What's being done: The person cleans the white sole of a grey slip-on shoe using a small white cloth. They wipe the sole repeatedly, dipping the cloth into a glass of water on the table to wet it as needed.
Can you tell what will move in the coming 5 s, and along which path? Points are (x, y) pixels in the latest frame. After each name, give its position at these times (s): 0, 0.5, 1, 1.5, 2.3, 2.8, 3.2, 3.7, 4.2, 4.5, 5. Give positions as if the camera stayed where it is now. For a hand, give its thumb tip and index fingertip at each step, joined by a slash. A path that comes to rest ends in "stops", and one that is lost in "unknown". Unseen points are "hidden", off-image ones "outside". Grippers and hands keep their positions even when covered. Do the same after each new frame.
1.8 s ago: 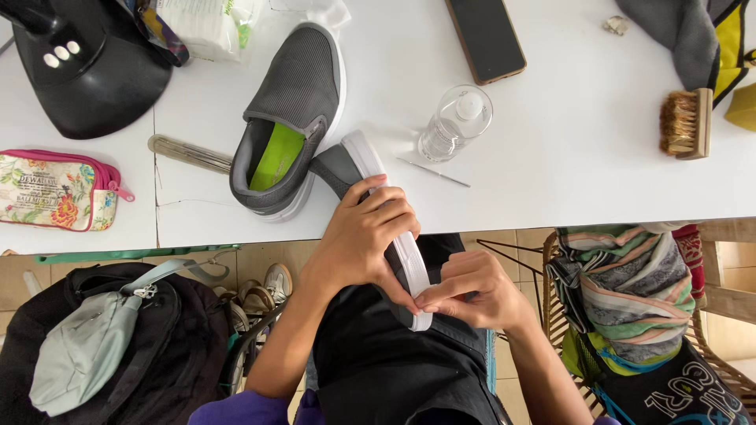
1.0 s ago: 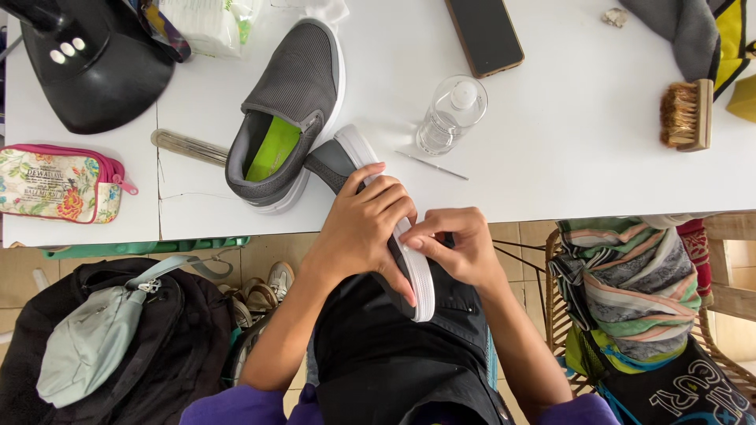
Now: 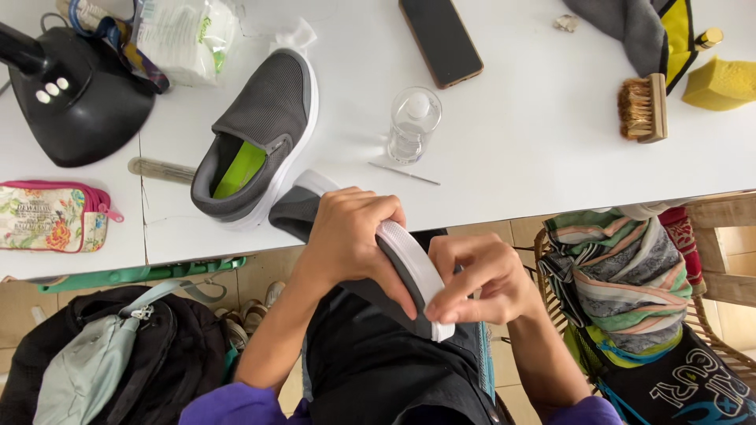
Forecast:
grey slip-on shoe with white sole: (369, 254) (372, 256) (398, 289) (388, 283) (376, 280) (377, 275) (377, 278) (367, 273) (363, 253) stops
small white cloth wad: (431, 316) (445, 276) (408, 237) (385, 230) (378, 238) (388, 209) (377, 234) (373, 239) (369, 244) (392, 228) (395, 213)
left hand: (419, 322)/(391, 235) (425, 278)/(371, 220) (399, 233)/(385, 255) (424, 289)/(408, 230) (406, 291)/(399, 230) (410, 290)/(405, 222) (404, 296)/(399, 226) (367, 271)/(382, 214) (318, 190)/(355, 181) (319, 198)/(352, 183) (325, 200)/(354, 182)
right hand: (434, 320)/(435, 318) (454, 278)/(444, 277) (413, 233)/(414, 244) (383, 221)/(386, 231) (378, 236)/(378, 241) (392, 198)/(390, 211) (380, 231)/(378, 233) (375, 259)/(372, 256) (370, 246)/(369, 244) (395, 227)/(393, 224) (404, 205)/(402, 214)

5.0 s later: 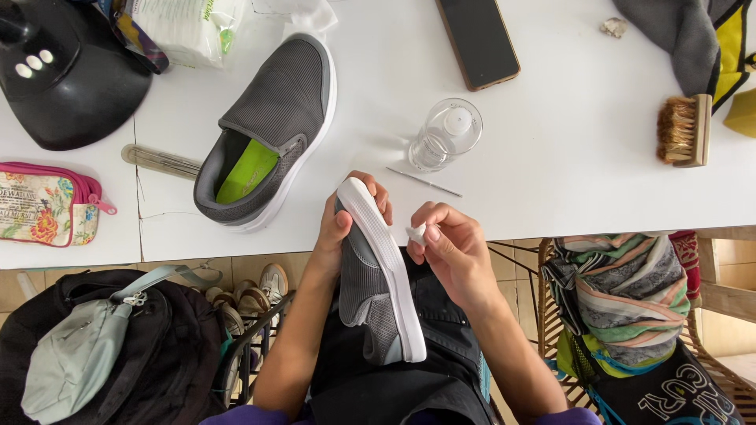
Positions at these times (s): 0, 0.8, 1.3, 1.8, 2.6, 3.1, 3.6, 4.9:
grey slip-on shoe with white sole: (378, 272) (388, 277) (393, 282) (395, 296) (386, 294) (380, 281) (390, 280) (396, 286)
small white cloth wad: (417, 234) (391, 268) (407, 267) (408, 281) (410, 302) (420, 237) (410, 223) (391, 182)
clear plastic bottle: (445, 135) (445, 135) (445, 135) (445, 135) (445, 135) (445, 135) (445, 135) (466, 182)
left hand: (343, 217)/(372, 192) (369, 241)/(372, 199) (425, 303)/(393, 232) (414, 321)/(397, 251) (368, 279)/(381, 216) (355, 209)/(391, 216) (404, 234)/(403, 219) (404, 189)/(398, 177)
right hand: (428, 227)/(424, 235) (406, 261)/(394, 272) (425, 256)/(414, 264) (414, 277)/(405, 285) (414, 298)/(414, 300) (422, 244)/(431, 240) (416, 227)/(415, 224) (454, 187)/(449, 162)

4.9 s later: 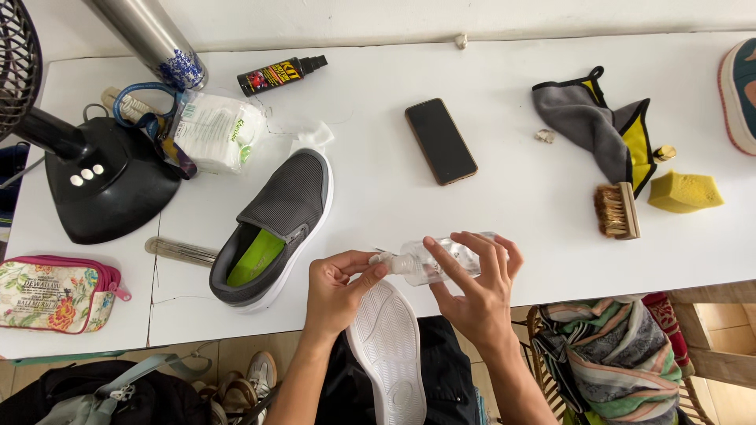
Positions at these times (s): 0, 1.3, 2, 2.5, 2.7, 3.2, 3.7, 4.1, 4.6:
small white cloth wad: (380, 261) (391, 280) (385, 303) hidden hidden hidden hidden (353, 286) hidden
clear plastic bottle: (443, 259) (449, 219) stops
left hand: (391, 266)/(386, 257) (405, 293)/(389, 269) (349, 259)/(405, 280) (337, 254)/(397, 276) (330, 258)/(397, 281) (329, 258)/(396, 284) (325, 260)/(405, 280) (318, 263)/(394, 284) (316, 266)/(395, 282)
right hand: (434, 263)/(426, 243) (444, 248)/(491, 228) (383, 310)/(378, 312) (374, 312)/(363, 316) (365, 301)/(354, 307) (362, 349)/(361, 345) (361, 329)/(360, 335) (361, 280)/(355, 281) (368, 298)/(363, 299)

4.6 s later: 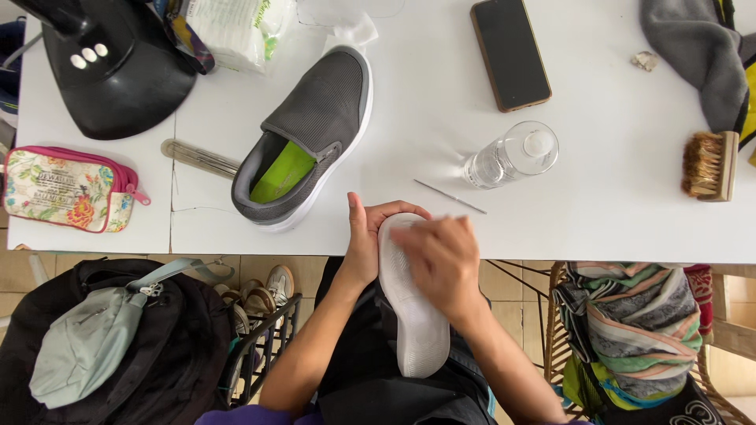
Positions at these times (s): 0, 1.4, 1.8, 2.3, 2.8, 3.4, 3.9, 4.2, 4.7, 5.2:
grey slip-on shoe with white sole: (415, 295) (422, 296) (422, 293) (421, 296) (422, 295) (424, 301) (424, 278) (425, 279) (431, 288) (422, 272)
small white cloth wad: hidden (439, 213) (438, 218) hidden hidden hidden (440, 231) hidden hidden hidden
left hand: (347, 194)/(432, 221) (357, 197)/(432, 218) (362, 194)/(431, 218) (361, 196)/(429, 220) (364, 196)/(428, 220) (426, 288)/(436, 230) (381, 281)/(389, 224) (382, 285)/(386, 229) (383, 286)/(386, 236) (370, 269)/(373, 221)
right hand: (402, 235)/(396, 236) (446, 208)/(440, 207) (448, 211)/(440, 213) (454, 217)/(445, 217) (462, 227)/(456, 231) (460, 242)/(458, 245) (444, 233)/(438, 237) (416, 237)/(405, 242) (401, 234)/(393, 238) (465, 243)/(462, 248)

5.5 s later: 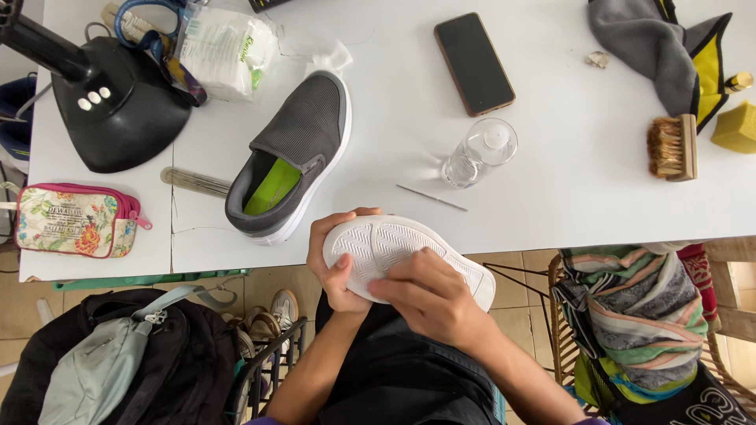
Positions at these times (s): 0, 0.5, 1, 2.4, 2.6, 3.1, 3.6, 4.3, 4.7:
grey slip-on shoe with white sole: (408, 262) (404, 264) (400, 258) (397, 239) (400, 240) (400, 240) (400, 240) (393, 237) (393, 242)
small white cloth wad: hidden hidden hidden (416, 241) (418, 236) (415, 227) (418, 228) (394, 245) (389, 275)
left hand: (343, 260)/(352, 219) (348, 261)/(362, 222) (337, 251)/(351, 216) (334, 191)/(331, 165) (408, 227)/(410, 205) (416, 231)/(413, 222) (412, 236)/(414, 226) (363, 218)/(343, 171) (357, 232)/(336, 188)
right hand: (381, 277)/(373, 288) (394, 236)/(387, 243) (401, 245)/(392, 255) (423, 231)/(418, 231) (429, 226)/(423, 224) (403, 250)/(414, 224) (423, 233)/(426, 224) (396, 250)/(398, 244) (400, 276)/(392, 271)

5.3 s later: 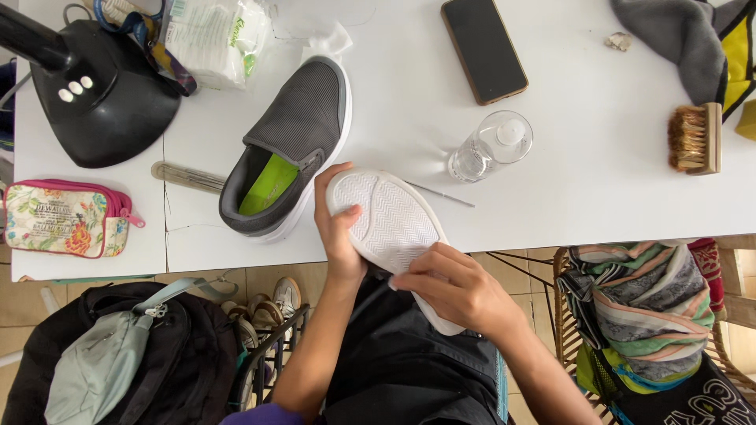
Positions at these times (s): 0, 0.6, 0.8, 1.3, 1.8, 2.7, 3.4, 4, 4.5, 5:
grey slip-on shoe with white sole: (399, 242) (399, 237) (402, 254) (398, 261) (391, 261) (385, 250) (393, 247) (385, 243) (374, 224) (385, 226)
small white cloth wad: (393, 283) (410, 237) (415, 222) (413, 225) (410, 229) hidden hidden hidden (449, 225) (422, 227)
left hand: (349, 206)/(339, 167) (360, 220)/(347, 176) (345, 243)/(327, 196) (342, 265)/(322, 215) (334, 263)/(315, 213) (329, 238)/(313, 196) (327, 230)/(312, 190) (321, 229)/(308, 190) (311, 229)/(271, 202) (400, 254)/(374, 178)
right hand: (409, 276)/(402, 286) (403, 267)/(399, 268) (418, 223)/(417, 223) (372, 279)/(368, 286) (422, 228)/(412, 229) (436, 244)/(432, 251) (454, 255)/(441, 264) (436, 273)/(427, 277) (457, 224)/(452, 226) (428, 225)/(428, 228)

